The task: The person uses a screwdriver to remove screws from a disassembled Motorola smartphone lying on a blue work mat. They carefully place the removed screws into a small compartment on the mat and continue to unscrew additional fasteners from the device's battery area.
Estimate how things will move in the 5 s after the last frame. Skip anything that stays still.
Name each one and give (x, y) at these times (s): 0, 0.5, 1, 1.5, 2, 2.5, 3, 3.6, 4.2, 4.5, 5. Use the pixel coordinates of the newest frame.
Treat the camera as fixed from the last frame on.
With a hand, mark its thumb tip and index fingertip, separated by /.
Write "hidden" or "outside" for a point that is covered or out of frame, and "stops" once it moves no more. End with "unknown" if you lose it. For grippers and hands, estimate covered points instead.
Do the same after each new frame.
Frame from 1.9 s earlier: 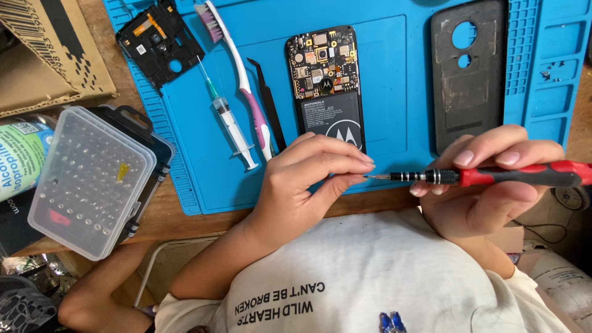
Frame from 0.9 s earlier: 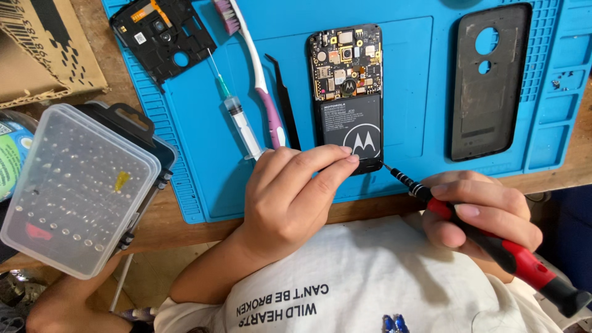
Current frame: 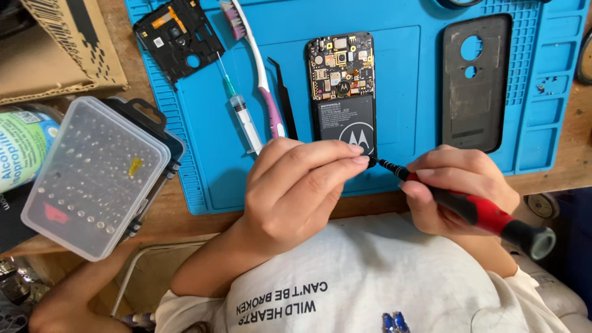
red and black screwdriver: (460, 205) (465, 204) (468, 202) (469, 203) (457, 191) hidden hidden hidden hidden hidden hidden
left hand: (352, 165)/(366, 159) (360, 174)/(376, 168) (358, 166)/(374, 161) (350, 156)/(364, 155) (395, 193)/(413, 178) (554, 275)/outside (534, 266)/(544, 244) (521, 265)/(530, 244) (520, 268)/(525, 251) (500, 262)/(518, 240) (498, 268)/(516, 241)
right hand: (411, 189)/(419, 175) (414, 182)/(427, 176) (419, 180)/(429, 173) (421, 180)/(429, 177) (405, 171)/(413, 168) (442, 139)/(432, 144) (453, 177)/(443, 163) (452, 199)/(446, 158) (430, 175)/(451, 178) (422, 170)/(445, 177) (428, 170)/(443, 151)

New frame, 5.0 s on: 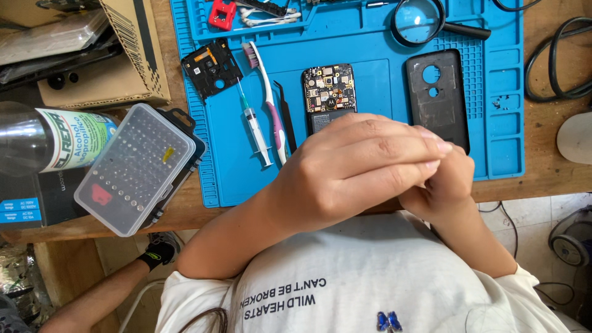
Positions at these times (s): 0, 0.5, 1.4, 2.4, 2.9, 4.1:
red and black screwdriver: hidden (455, 190) (406, 208) (398, 202) (404, 189) hidden
small metal screwdriver bit: hidden (372, 149) (361, 166) (360, 163) (359, 155) hidden
left hand: (413, 178)/(432, 169) (346, 173)/(348, 161) (350, 164)/(339, 174) (351, 164)/(337, 178) (351, 162)/(335, 178) (433, 197)/(448, 193)
right hand: (406, 169)/(416, 152) (457, 194)/(406, 169) (402, 216)/(388, 192) (387, 218)/(374, 194) (391, 192)/(374, 185) (397, 179)/(374, 166)

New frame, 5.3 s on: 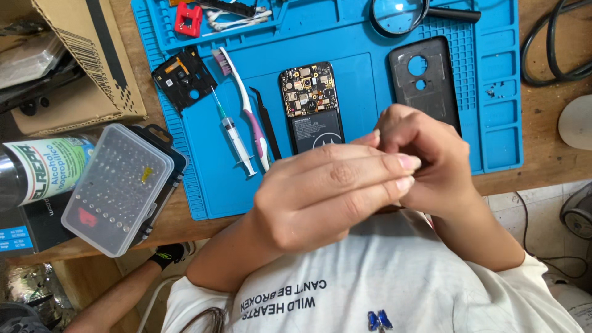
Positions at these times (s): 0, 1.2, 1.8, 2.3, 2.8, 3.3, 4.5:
red and black screwdriver: hidden (435, 142) (449, 181) (502, 149) (480, 173) (483, 172) (388, 181)
small metal screwdriver bit: hidden hidden (338, 183) (351, 109) (364, 31) stops
left hand: (386, 196)/(410, 179) (336, 154)/(345, 132) (338, 183)/(329, 184) (313, 82)/(322, 80) outside/(339, 2) (329, 5)/(341, 6) (356, 160)/(373, 156)
right hand: (373, 173)/(386, 157) (393, 149)/(395, 139) (436, 185)/(426, 169) (481, 134)/(484, 131) (450, 159)/(447, 155) (451, 160)/(449, 159) (361, 183)/(364, 166)

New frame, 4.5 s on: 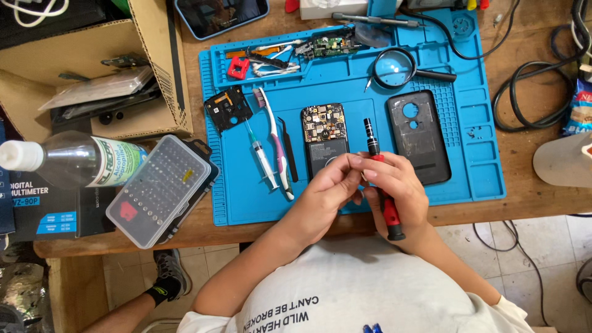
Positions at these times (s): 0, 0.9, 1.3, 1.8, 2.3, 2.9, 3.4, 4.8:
red and black screwdriver: (384, 185) (435, 165) (446, 163) (439, 160) (411, 193) (402, 187) (400, 189) (399, 191)
small metal screwdriver bit: hidden (345, 151) (347, 151) (353, 158) (345, 168) (340, 162) stops
left hand: (359, 168)/(372, 168) (337, 156)/(341, 157) (338, 158)/(343, 158) (350, 167)/(351, 154) (332, 179)/(336, 177) (330, 175)/(333, 176) (328, 173)/(333, 174) (325, 171)/(331, 173)
right hand: (363, 187)/(365, 172) (442, 169)/(457, 150) (453, 166)/(466, 147) (446, 166)/(450, 148) (401, 200)/(419, 184) (391, 191)/(406, 177) (390, 194)/(405, 179) (389, 196)/(402, 179)

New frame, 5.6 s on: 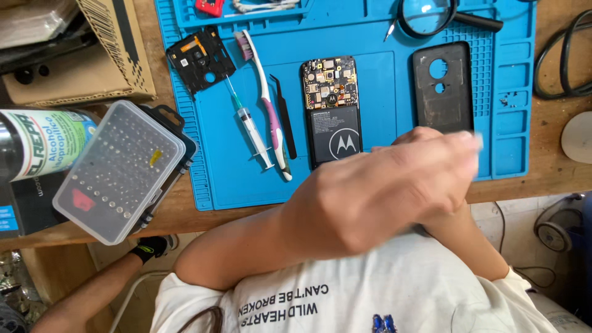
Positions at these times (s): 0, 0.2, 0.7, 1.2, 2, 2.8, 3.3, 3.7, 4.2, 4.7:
left hand: (442, 198)/(466, 175) (447, 197)/(475, 182) (456, 185)/(488, 194) (455, 191)/(479, 194) (448, 190)/(478, 197) (440, 177)/(451, 181) (443, 170)/(462, 177) (423, 188)/(460, 169) (437, 174)/(453, 177) (439, 177)/(453, 187)
right hand: (398, 179)/(405, 142) (402, 172)/(408, 142) (418, 169)/(424, 169) (408, 170)/(423, 169) (421, 201)/(398, 184) (404, 169)/(407, 163) (403, 179)/(414, 150) (388, 159)/(395, 151) (382, 162)/(386, 149) (386, 179)/(379, 161)

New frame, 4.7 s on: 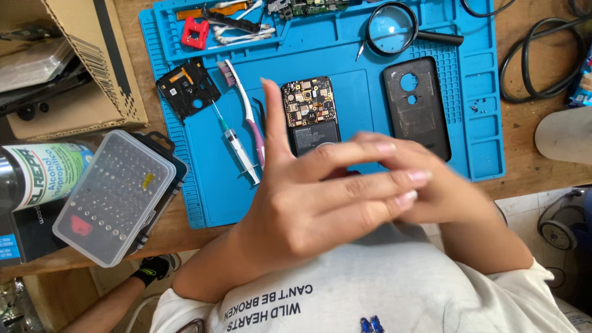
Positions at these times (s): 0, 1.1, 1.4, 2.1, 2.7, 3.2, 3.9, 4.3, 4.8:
red and black screwdriver: hidden hidden hidden hidden hidden hidden (431, 160) (548, 193) outside
small metal screwdriver bit: hidden hidden hidden hidden hidden hidden hidden (473, 160) (521, 166)
left hand: (390, 184)/(405, 191) (400, 199)/(418, 201) (396, 192)/(411, 192) (397, 202)/(421, 199) (394, 198)/(420, 199) (397, 201)/(422, 198) (365, 160)/(392, 131) (352, 149)/(364, 156) (470, 123)/(470, 124)
right hand: (360, 188)/(353, 172) (370, 182)/(369, 184) (387, 193)/(365, 171) (363, 172)/(388, 176) (374, 179)/(399, 180) (374, 179)/(386, 175) (389, 168)/(416, 151) (586, 204)/(535, 175) outside

